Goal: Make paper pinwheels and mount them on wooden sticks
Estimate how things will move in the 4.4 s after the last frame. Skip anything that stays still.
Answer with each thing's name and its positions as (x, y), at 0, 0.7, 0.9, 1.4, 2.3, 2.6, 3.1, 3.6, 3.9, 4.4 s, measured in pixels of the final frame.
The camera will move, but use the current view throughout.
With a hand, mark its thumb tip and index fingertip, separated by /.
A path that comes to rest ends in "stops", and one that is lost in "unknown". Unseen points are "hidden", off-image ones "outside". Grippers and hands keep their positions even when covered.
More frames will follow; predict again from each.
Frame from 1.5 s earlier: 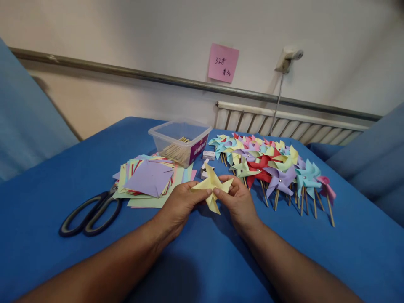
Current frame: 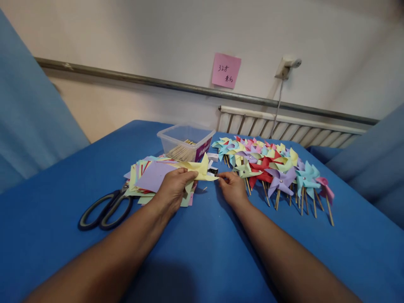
right hand: (219, 178)/(216, 177) (217, 175)/(215, 173) (216, 174)/(213, 175) (216, 174)/(214, 174) (213, 173)/(212, 174) (212, 172)/(212, 173) (213, 174)/(212, 174) (213, 170)/(213, 173) (212, 176)/(211, 175) (217, 182)/(216, 183)

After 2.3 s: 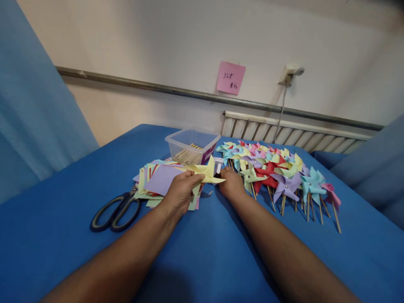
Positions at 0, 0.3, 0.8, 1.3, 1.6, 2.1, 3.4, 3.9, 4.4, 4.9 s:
right hand: (218, 177)/(218, 177) (217, 175)/(217, 176) (219, 177)/(218, 178) (219, 173)/(219, 176) (218, 179)/(216, 179) (222, 186)/(222, 187) (221, 185)/(220, 189) (221, 185)/(219, 188) (223, 185)/(220, 188) (227, 183)/(227, 182)

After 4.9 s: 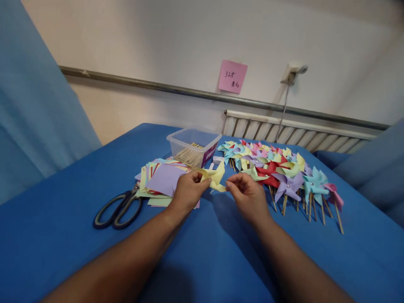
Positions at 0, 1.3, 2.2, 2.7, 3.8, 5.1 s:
small metal thumbtack: (227, 181) (223, 184) (223, 185) (221, 185) stops
left hand: (214, 179)/(210, 180) (220, 184)/(213, 188) (221, 184)/(212, 189) (221, 185)/(219, 185) stops
right hand: (227, 182)/(227, 181) (226, 187)/(223, 186) (226, 187)/(224, 186) (225, 186)/(224, 187) (225, 186)/(223, 187) (221, 187)/(220, 181)

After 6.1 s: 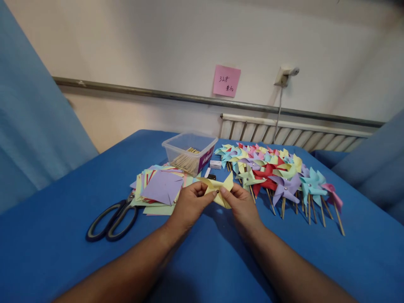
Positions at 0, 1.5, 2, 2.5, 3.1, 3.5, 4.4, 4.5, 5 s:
yellow paper pinwheel: (218, 189) (210, 173) (206, 178) (206, 182) (210, 187) (224, 210) (222, 210) (223, 210) (204, 179)
left hand: (219, 192)/(215, 194) (210, 187)/(218, 176) (209, 182)/(211, 182) (209, 186)/(210, 182) (213, 190)/(214, 187) (220, 213)/(222, 213) (220, 216)/(221, 213) (220, 215)/(220, 214) (207, 183)/(206, 183)
right hand: (221, 188)/(217, 185) (219, 193)/(211, 180) (215, 198)/(206, 184) (217, 200)/(208, 190) (225, 197)/(216, 186) (191, 148)/(189, 148) (177, 152)/(178, 148) (191, 145)/(187, 136) (218, 197)/(214, 203)

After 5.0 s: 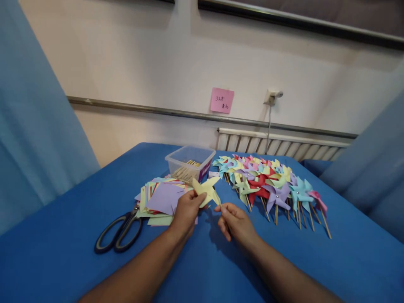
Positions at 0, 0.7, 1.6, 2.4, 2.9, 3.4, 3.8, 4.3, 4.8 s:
yellow paper pinwheel: (206, 189) (214, 195) (212, 195) (213, 197) stops
wooden stick: (224, 215) (225, 229) (225, 210) (214, 228) (228, 224) stops
left hand: (209, 193)/(208, 193) (216, 198)/(214, 198) (215, 198)/(214, 200) (214, 199)/(214, 200) (216, 200)/(215, 202) (218, 199)/(217, 206) (218, 201)/(217, 205) stops
right hand: (220, 205)/(215, 212) (217, 212)/(214, 220) (229, 207)/(228, 209) (212, 228)/(213, 226) (222, 206)/(219, 212) (221, 208)/(219, 213) stops

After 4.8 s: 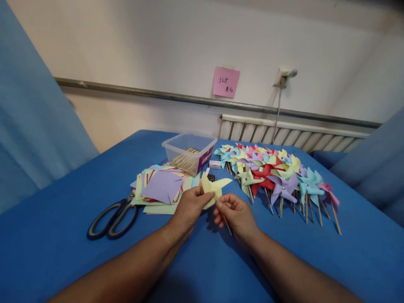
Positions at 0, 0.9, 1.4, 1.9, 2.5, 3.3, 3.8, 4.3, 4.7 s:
wooden stick: (224, 216) (221, 210) (220, 209) hidden hidden hidden hidden hidden hidden
right hand: (215, 201)/(219, 204) (216, 201)/(221, 205) (215, 200)/(219, 204) (222, 203)/(214, 194) stops

